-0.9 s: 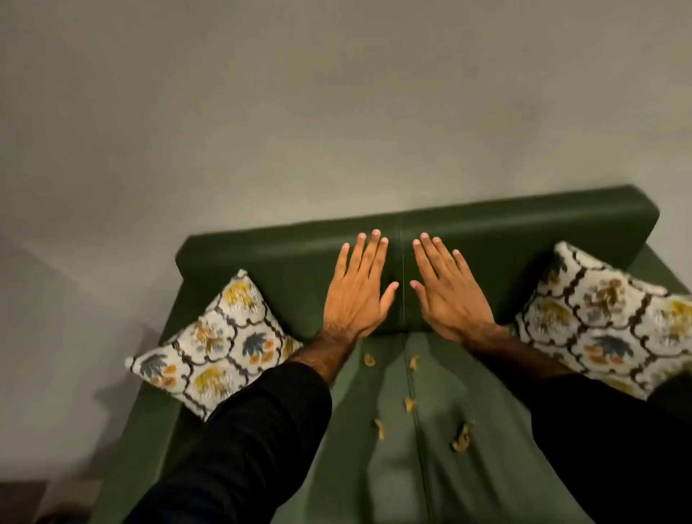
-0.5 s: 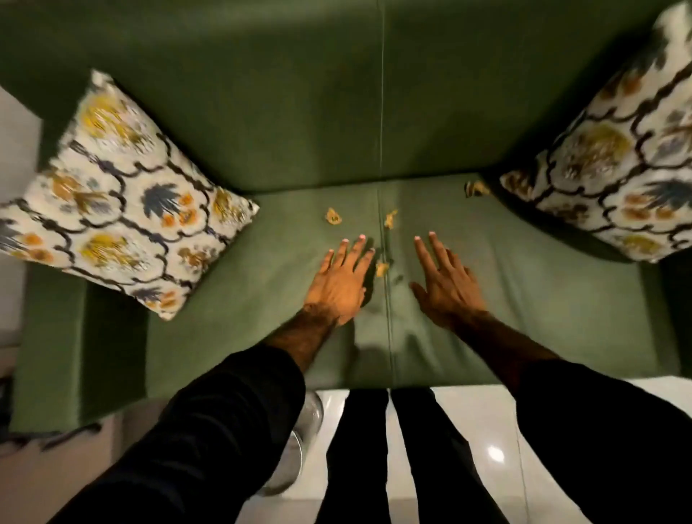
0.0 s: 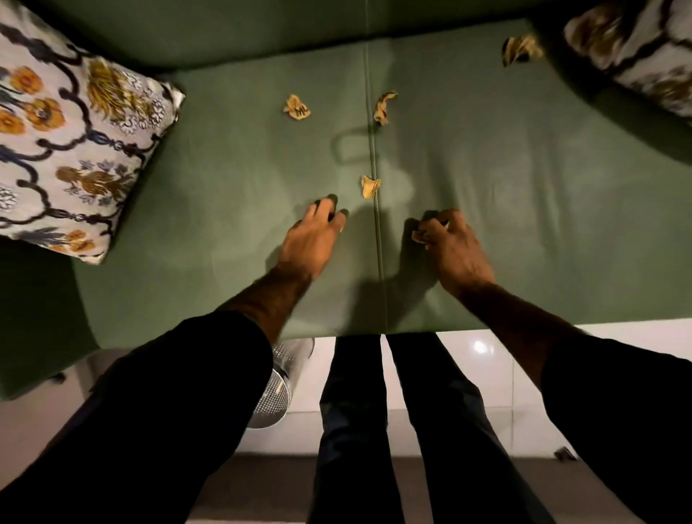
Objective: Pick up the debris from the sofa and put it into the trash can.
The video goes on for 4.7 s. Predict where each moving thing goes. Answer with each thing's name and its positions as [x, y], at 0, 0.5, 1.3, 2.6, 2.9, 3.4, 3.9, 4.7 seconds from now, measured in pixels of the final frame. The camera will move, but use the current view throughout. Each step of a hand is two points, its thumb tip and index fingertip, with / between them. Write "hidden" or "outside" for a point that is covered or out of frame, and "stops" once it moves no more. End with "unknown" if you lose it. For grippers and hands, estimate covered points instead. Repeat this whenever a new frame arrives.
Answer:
crumpled yellow-brown scrap: [296, 107] [296, 107] [296, 107] [292, 99] [303, 103] [321, 123] hidden hidden
thin curled yellow-brown scrap: [383, 107] [383, 107] [383, 107] [367, 93] [384, 119] [479, 62] [307, 293] hidden
crumpled dark brown and yellow scrap: [522, 50] [522, 50] [522, 50] [522, 50] [522, 50] [508, 49] [318, 278] hidden
left hand: [332, 230]/[338, 219] [365, 192]/[372, 183] [248, 403]/[253, 395] [299, 138]/[307, 120] [312, 119]/[316, 118] [333, 137]/[346, 134] [304, 320]/[306, 316] [235, 466]/[218, 444]
right hand: [426, 245]/[424, 231] [422, 244]/[418, 235] [257, 387]/[253, 383] [371, 123]/[362, 92] [394, 121]/[391, 119] [493, 64]/[494, 59] [323, 297]/[313, 292] [254, 436]/[236, 408]

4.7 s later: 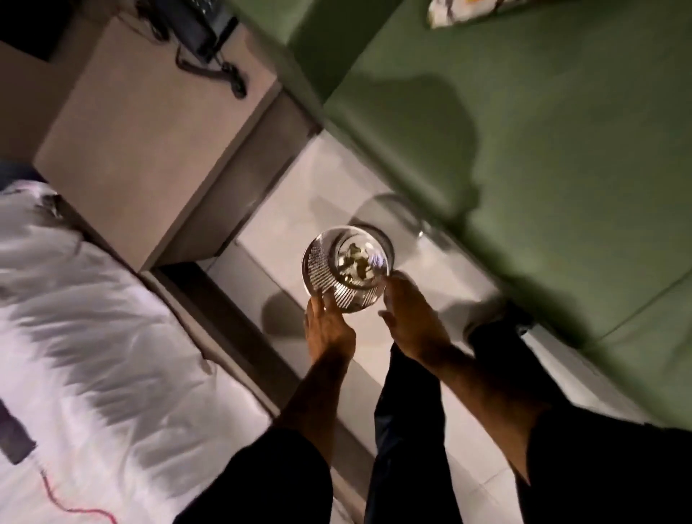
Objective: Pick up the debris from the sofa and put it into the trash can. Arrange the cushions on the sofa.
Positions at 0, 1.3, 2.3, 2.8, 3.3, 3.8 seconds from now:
floral patterned cushion: [465, 9] [465, 9] outside outside stops
left hand: [332, 320]/[325, 287] outside outside outside outside outside
right hand: [381, 314]/[384, 276] outside outside outside outside outside

